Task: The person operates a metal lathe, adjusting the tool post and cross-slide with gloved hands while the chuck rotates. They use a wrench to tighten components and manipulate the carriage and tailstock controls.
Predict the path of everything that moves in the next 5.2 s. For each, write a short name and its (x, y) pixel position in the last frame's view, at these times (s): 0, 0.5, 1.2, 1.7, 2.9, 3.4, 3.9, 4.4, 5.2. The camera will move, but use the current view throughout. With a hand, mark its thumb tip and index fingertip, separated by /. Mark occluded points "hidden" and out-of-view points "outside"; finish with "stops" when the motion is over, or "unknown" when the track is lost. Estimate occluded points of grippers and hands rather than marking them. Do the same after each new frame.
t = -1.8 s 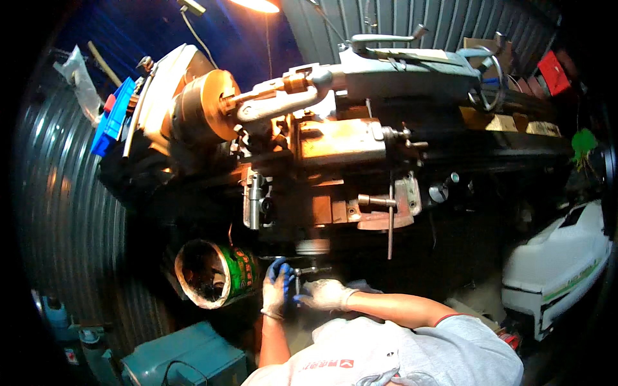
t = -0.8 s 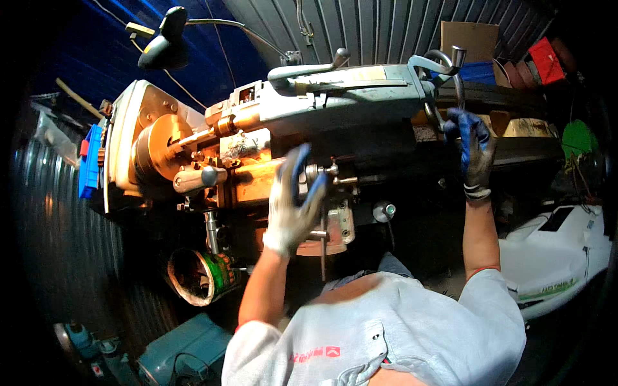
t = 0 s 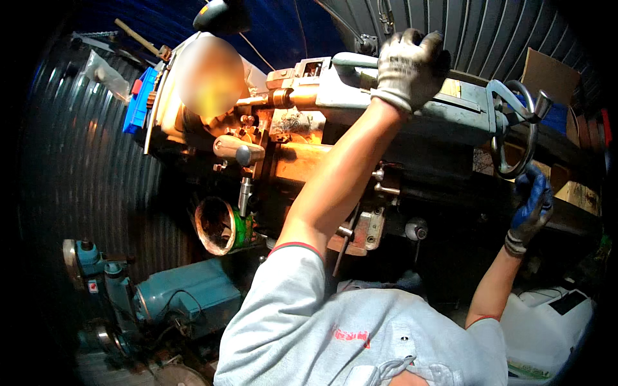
tailstock locking lever: (365, 61) (369, 56) (305, 61) (312, 61) stops
left hand: (444, 59)/(439, 38) (443, 43)/(440, 32) (297, 37)/(285, 36) (418, 54)/(417, 34) (381, 251)/(380, 224) (347, 285)/(345, 269) (322, 289)/(319, 278) (256, 218)/(254, 202) (193, 157)/(187, 138)
right hand: (541, 183)/(530, 168) (525, 214)/(514, 201) (518, 180)/(524, 164) (508, 144)/(498, 143) (511, 120)/(513, 110) (533, 126)/(537, 115) (532, 149)/(536, 134) (550, 161)/(558, 149) (390, 243)/(396, 237)

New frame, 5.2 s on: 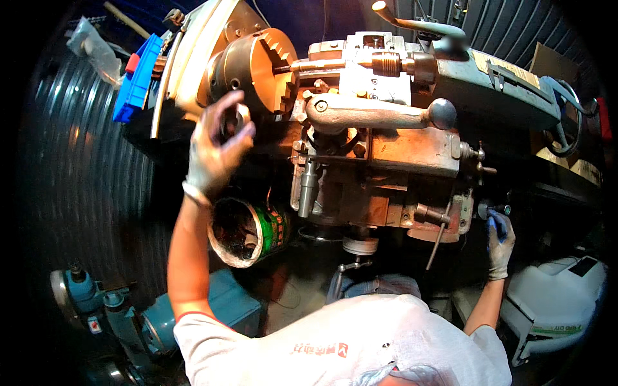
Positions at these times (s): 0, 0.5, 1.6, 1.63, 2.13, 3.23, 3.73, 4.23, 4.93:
steel ball bearing: (232, 121) (352, 52) (322, 65) (322, 65) (322, 65) (336, 66) (345, 66) (368, 66) (399, 199)
lathe chuck: (256, 72) (256, 72) (256, 72) (256, 72) (258, 84) (259, 81) (260, 82) (259, 83) (269, 75)
left hand: (255, 133)/(242, 102) (350, 71)/(347, 59) (313, 48)/(315, 20) (307, 41)/(307, 16) (270, 28)/(264, 26) (270, 30)/(261, 27) (268, 30)/(261, 27) (267, 28)/(261, 27) (265, 19)/(261, 16)
right hand: (491, 222)/(492, 215) (452, 268)/(456, 261) (451, 235)/(456, 224) (461, 232)/(468, 219) (350, 68)/(349, 48) (333, 79)/(338, 65) (343, 79)/(347, 65) (376, 76)/(371, 59) (401, 220)/(423, 186)

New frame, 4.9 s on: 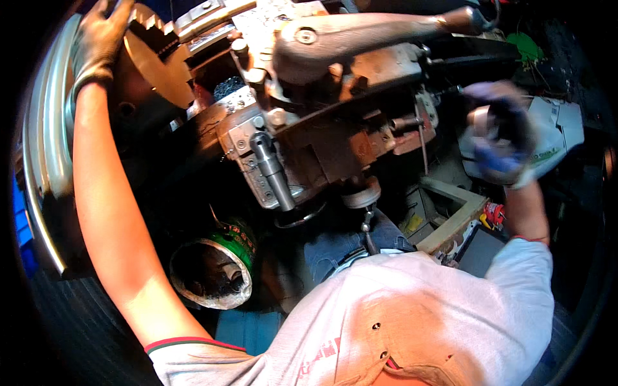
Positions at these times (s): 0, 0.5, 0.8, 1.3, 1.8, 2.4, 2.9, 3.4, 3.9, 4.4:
tailstock handwheel: outside outside outside outside outside outside outside outside outside (476, 5)
steel ball bearing: (485, 122) (313, 180) (307, 178) (298, 174) (298, 174) (298, 174) (298, 174) (298, 174) (298, 174) hidden
lathe chuck: (150, 68) (127, 76) (127, 76) (127, 76) (127, 76) (127, 76) (144, 75) (147, 73) (128, 64) (128, 64)
left hand: outside (240, 185)/(232, 172) (247, 208)/(236, 193) unknown
right hand: (457, 143)/(469, 99) (312, 186)/(311, 171) (302, 176)/(294, 162) (325, 198)/(323, 177) (407, 150)/(408, 109) outside (289, 3)/outside outside unknown

